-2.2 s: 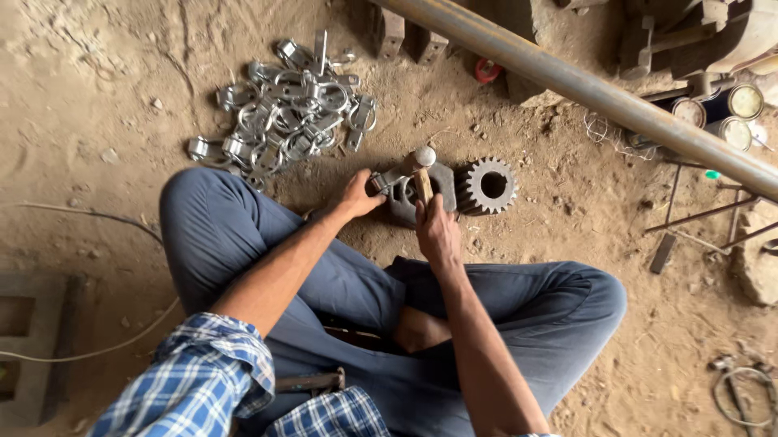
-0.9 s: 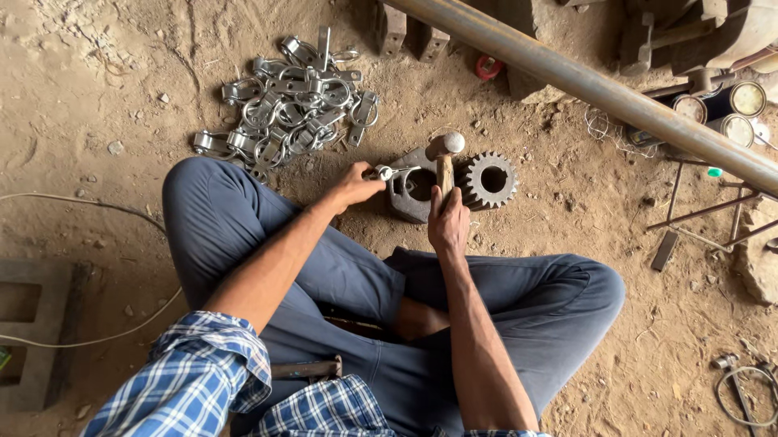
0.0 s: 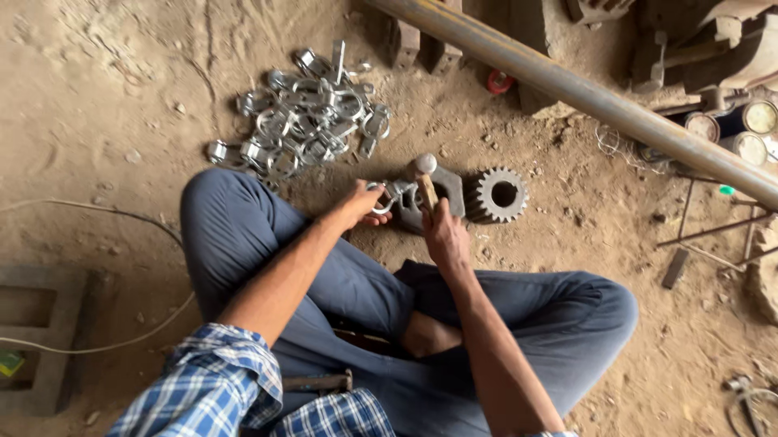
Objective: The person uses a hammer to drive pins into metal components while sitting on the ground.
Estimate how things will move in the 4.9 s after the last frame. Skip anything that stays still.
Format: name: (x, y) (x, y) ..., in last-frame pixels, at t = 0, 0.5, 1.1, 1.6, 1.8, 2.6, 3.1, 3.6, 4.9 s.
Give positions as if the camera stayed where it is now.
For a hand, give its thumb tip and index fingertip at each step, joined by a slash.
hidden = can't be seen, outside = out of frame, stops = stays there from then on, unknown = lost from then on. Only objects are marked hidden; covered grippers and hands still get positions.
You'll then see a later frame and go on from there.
small sledge hammer with wooden handle: (427, 186) (446, 175) (432, 190) (429, 183) (425, 185) (424, 189) (426, 196) (454, 184) (449, 190)
steel strap clamp with ring: (391, 193) (393, 196) (392, 196) (390, 193) (390, 194) (385, 193) (389, 200) (390, 172) (411, 170)
left hand: (379, 185)/(380, 191) (380, 187)/(385, 199) (378, 183)/(358, 180) (379, 183)/(379, 195) (377, 183)/(370, 189) (373, 183)/(374, 197) (376, 182)/(370, 185) (385, 178)/(378, 170) (374, 178)/(401, 155)
right hand: (421, 210)/(436, 210) (441, 196)/(447, 200) (430, 207)/(444, 213) (428, 207)/(440, 211) (425, 206)/(439, 211) (428, 208)/(440, 210) (425, 210)/(438, 211) (451, 207)/(466, 216) (441, 212)/(455, 218)

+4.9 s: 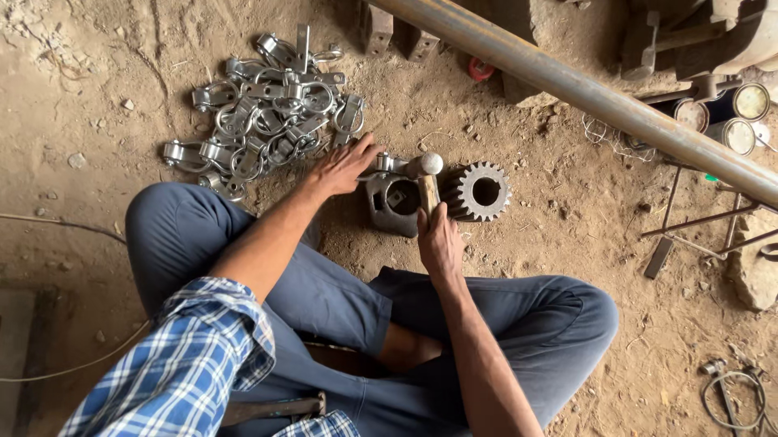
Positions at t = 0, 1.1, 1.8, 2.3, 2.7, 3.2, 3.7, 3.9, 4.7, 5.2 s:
small sledge hammer with wooden handle: (428, 187) (457, 168) (444, 186) (442, 177) (424, 182) (428, 181) (447, 194) (449, 195) (473, 202) (475, 194)
steel strap clamp with ring: (388, 164) (388, 161) (385, 163) (386, 158) (383, 162) (314, 135) (205, 175) outside hidden hidden
left hand: (348, 174)/(376, 147) (356, 154)/(374, 151) (359, 150)/(371, 150) (364, 144)/(377, 140) (357, 149)/(379, 138) (316, 157)/(316, 130) (205, 192)/(206, 164) (101, 193)/(100, 172) (384, 192)/(388, 181) (405, 181)/(402, 184)
right hand: (420, 212)/(435, 217) (442, 196)/(451, 190) (429, 206)/(442, 204) (433, 200)/(439, 210) (418, 203)/(434, 200) (425, 204)/(441, 212) (442, 215)/(457, 227) (443, 218)/(459, 227) (471, 218)/(470, 241) (471, 208)/(470, 228)

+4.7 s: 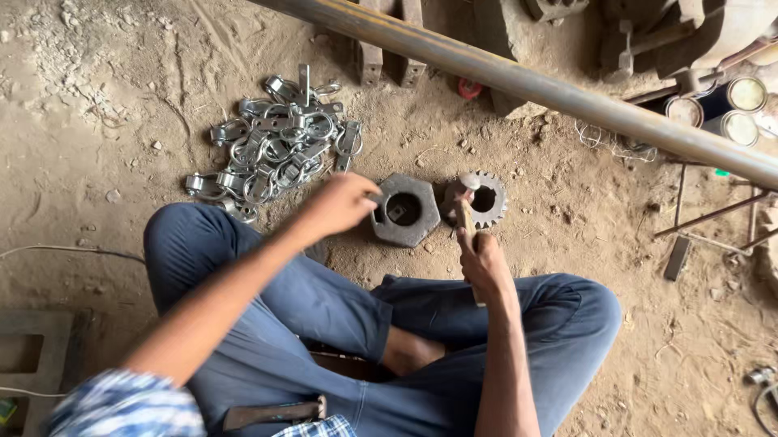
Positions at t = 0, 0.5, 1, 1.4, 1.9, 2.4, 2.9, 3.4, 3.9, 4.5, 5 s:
small sledge hammer with wooden handle: (464, 212) (469, 205) (475, 211) (476, 208) (504, 198) (550, 218) (539, 221) (535, 224) (536, 217) (516, 225) (519, 217)
small metal tab with hole: (397, 212) hidden hidden hidden (452, 174) (488, 164) (479, 170) stops
left hand: (371, 205)/(375, 194) (411, 199)/(408, 202) (406, 199)/(409, 203) (404, 195)/(405, 200) (446, 183)/(444, 176) (475, 171)/(473, 164) (470, 170)/(470, 166) (438, 167)/(434, 165) (306, 144)/(291, 120) (322, 147)/(325, 139) (362, 136)/(369, 134)
right hand: (462, 228)/(466, 253) (465, 219)/(469, 240) (472, 220)/(468, 243) (475, 220)/(468, 242) (510, 208)/(489, 224) (557, 223)/(534, 222) (546, 224)/(525, 224) (538, 224)/(522, 229) (537, 216)/(530, 215) (514, 222)/(507, 232) (511, 212)/(505, 222)

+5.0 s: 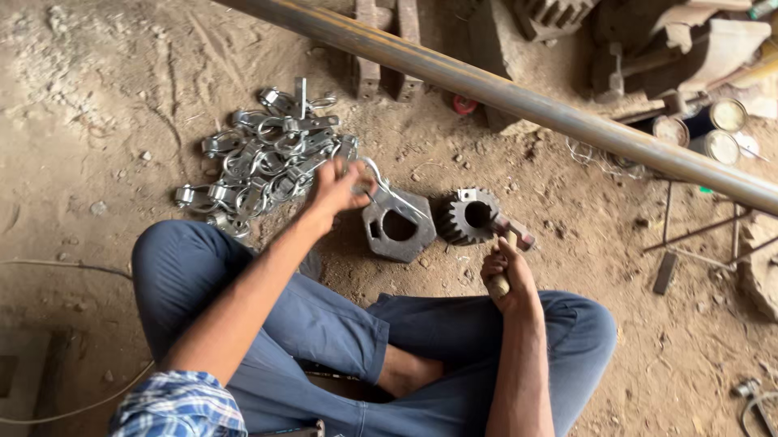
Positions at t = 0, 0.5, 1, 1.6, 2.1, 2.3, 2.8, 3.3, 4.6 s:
steel two-hole strap clamp with ring: (384, 193) (378, 224) (391, 224) (392, 223) (395, 222) (395, 222) (397, 220) (394, 228) (394, 228)
dark steel chisel: (282, 436) (282, 436) (282, 436) (282, 436) (282, 436) (282, 436) (282, 436) outside (403, 214)
left hand: (353, 170)/(359, 168) (364, 212)/(356, 187) (389, 241)/(383, 209) (386, 237)/(381, 212) (380, 239)/(379, 207) (378, 237)/(373, 203) (379, 229)/(372, 206) outside/(285, 419) (428, 225)/(429, 218)

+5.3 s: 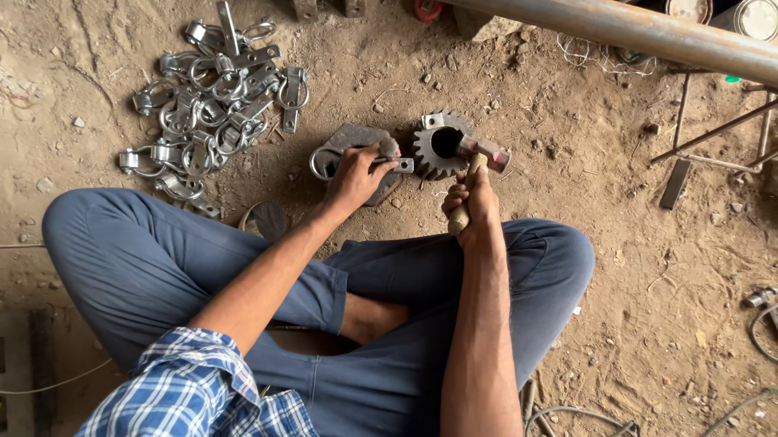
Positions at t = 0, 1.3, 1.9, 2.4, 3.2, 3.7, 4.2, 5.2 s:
small sledge hammer with wooden handle: (477, 168) (397, 190) (451, 231) (448, 213) (438, 215) (441, 211) stops
steel two-hole strap clamp with ring: (365, 164) (365, 164) (365, 164) (356, 166) (359, 170) (343, 169) stops
dark steel chisel: (388, 153) (405, 162) (355, 121) (301, 142) (375, 123) (293, 116) (291, 183) (280, 146)
left hand: (392, 166)/(389, 155) (391, 168)/(394, 158) (343, 140)/(345, 144) (315, 166)/(296, 156) (364, 132)/(356, 129) (292, 143)/(286, 144) (294, 179)/(300, 184) (291, 156)/(276, 158)
right hand: (483, 169)/(459, 177) (386, 224)/(409, 218) (444, 241)/(430, 259) (440, 231)/(427, 254) (426, 234)/(422, 258) (429, 232)/(423, 257) (432, 228)/(426, 252) (435, 229)/(429, 253)

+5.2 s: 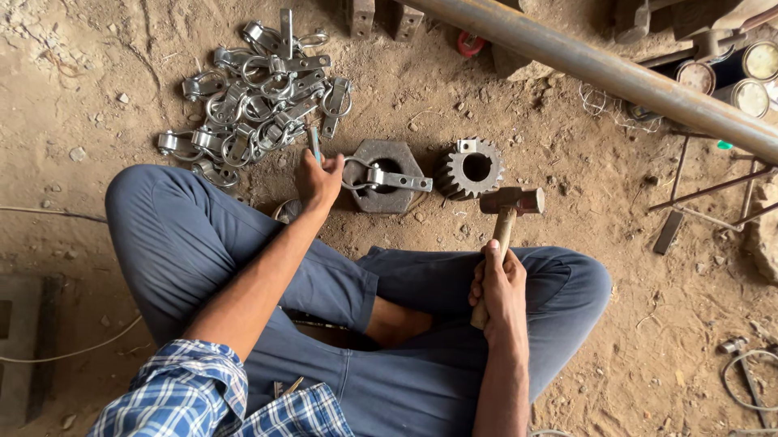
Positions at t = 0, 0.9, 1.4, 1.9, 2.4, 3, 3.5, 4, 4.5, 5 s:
small sledge hammer with wooden handle: (504, 223) (511, 222) (512, 224) (510, 222) (508, 222) (461, 196) (753, 303) (466, 234) (479, 252) (477, 248)
dark steel chisel: (315, 146) (389, 171) (391, 168) (404, 173) (410, 175) (423, 175) (430, 171) (419, 164) (386, 165) (384, 147)
left hand: (337, 156)/(321, 157) (399, 177)/(402, 170) (400, 174)/(403, 168) (415, 180)/(417, 175) (420, 182)/(419, 175) (423, 187)/(427, 170) (420, 185)/(428, 164) (426, 174)/(424, 176) (398, 179)/(395, 176) (395, 151)/(401, 150)
right hand: (493, 241)/(483, 262) (498, 238)/(486, 259) (500, 238)/(487, 259) (498, 238)/(485, 257) (502, 238)/(483, 257) (440, 231)/(451, 241) (478, 252)/(481, 257) (454, 271)/(448, 285) (473, 270)/(458, 293) (471, 269)/(455, 288)

